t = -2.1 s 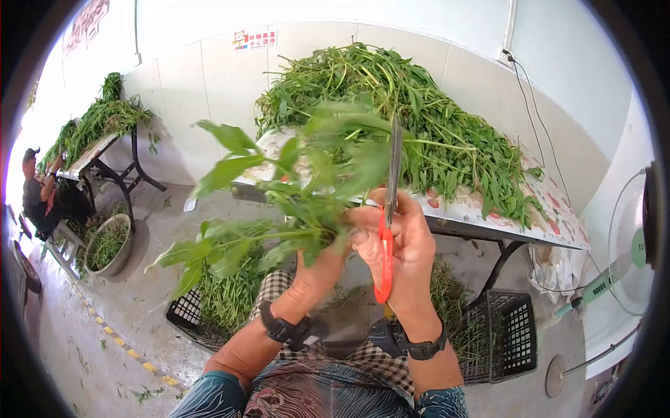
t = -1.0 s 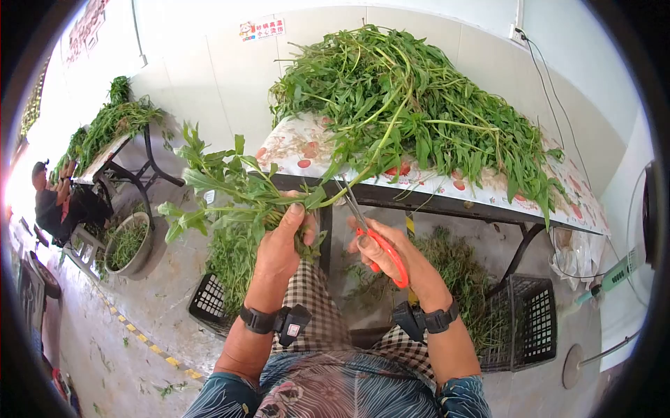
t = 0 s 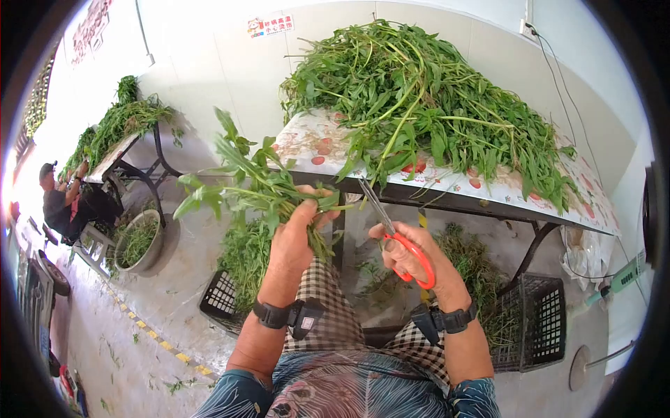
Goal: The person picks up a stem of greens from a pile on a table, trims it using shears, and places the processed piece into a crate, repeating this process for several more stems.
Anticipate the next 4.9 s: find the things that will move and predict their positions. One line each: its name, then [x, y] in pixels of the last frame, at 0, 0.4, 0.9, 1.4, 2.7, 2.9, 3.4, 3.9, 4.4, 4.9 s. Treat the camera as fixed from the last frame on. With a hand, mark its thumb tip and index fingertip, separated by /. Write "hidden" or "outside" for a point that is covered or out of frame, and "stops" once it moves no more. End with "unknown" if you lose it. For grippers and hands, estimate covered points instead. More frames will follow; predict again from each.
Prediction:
red-handled shears: [394, 234] [437, 222] [444, 209] [445, 175] [404, 267] [402, 261] [424, 270] [446, 277] [440, 280] [448, 280]
bunch of leafy green cuttings: [262, 188] [309, 190] [294, 194] [330, 221] [283, 216] [293, 218] [317, 222] [330, 215] [293, 233] [234, 253]
long green stem with root end: [403, 123] [396, 134] [392, 132] [418, 205] [416, 215] [426, 230] [447, 249] [395, 256] hidden hidden
left hand: [310, 197]/[313, 188] [358, 201]/[359, 196] [344, 216]/[345, 207] [367, 270]/[369, 259] [317, 205]/[325, 204] [332, 214]/[339, 213] [362, 225]/[366, 224] [372, 235]/[381, 237] [328, 260]/[331, 251] [249, 259]/[251, 258]
right hand: [386, 240]/[376, 237] [429, 225]/[420, 223] [436, 207]/[426, 203] [436, 174]/[427, 169] [401, 278]/[391, 253] [395, 265]/[390, 245] [416, 276]/[411, 263] [437, 276]/[432, 269] [429, 281]/[426, 273] [440, 282]/[435, 278]

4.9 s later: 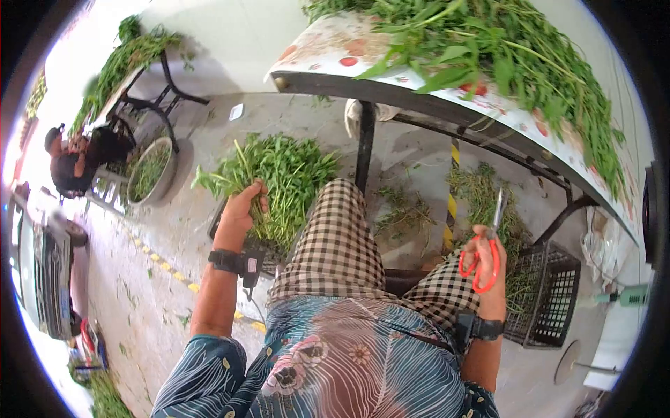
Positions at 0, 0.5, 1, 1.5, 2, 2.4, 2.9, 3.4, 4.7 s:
red-handled shears: [491, 237] [496, 252] [494, 250] [490, 250] [479, 239] [478, 236] [486, 227] [495, 235] [440, 230]
bunch of leafy green cuttings: [239, 178] [232, 207] [217, 167] [217, 153] [245, 158] [252, 166] [258, 172] [272, 158] hidden
left hand: [257, 184]/[260, 182] [251, 212]/[252, 214] [234, 186]/[230, 188] [233, 171]/[225, 173] [253, 178]/[244, 171] [269, 186]/[258, 183] [258, 194]/[255, 190] [266, 176]/[269, 175] [402, 221]/[409, 215]
right hand: [482, 238]/[476, 230] [506, 244]/[496, 239] [502, 238]/[493, 234] [496, 237]/[487, 233] [486, 223]/[479, 219] [483, 226]/[475, 221] [489, 221]/[480, 216] [499, 229]/[491, 222] [435, 238]/[430, 228]

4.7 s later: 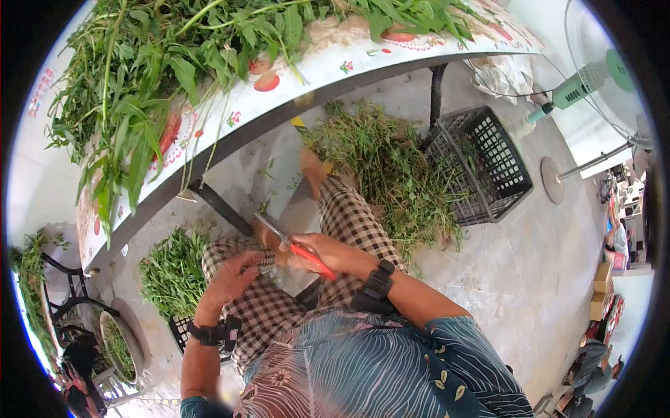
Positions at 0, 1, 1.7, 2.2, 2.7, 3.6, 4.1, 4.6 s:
red-handled shears: [293, 246] outside hidden hidden hidden [605, 74] [586, 36] [203, 84]
long curved leafy stem: hidden [155, 17] outside outside hidden outside hidden [154, 125]
left hand: [255, 271]/[259, 258] [142, 145]/[149, 135] [140, 148]/[144, 129] [84, 147]/[94, 130] [92, 148]/[103, 135] [94, 149]/[106, 133] [87, 171]/[92, 146] [215, 296]/[248, 255]
right hand: [293, 257]/[284, 251] outside unknown

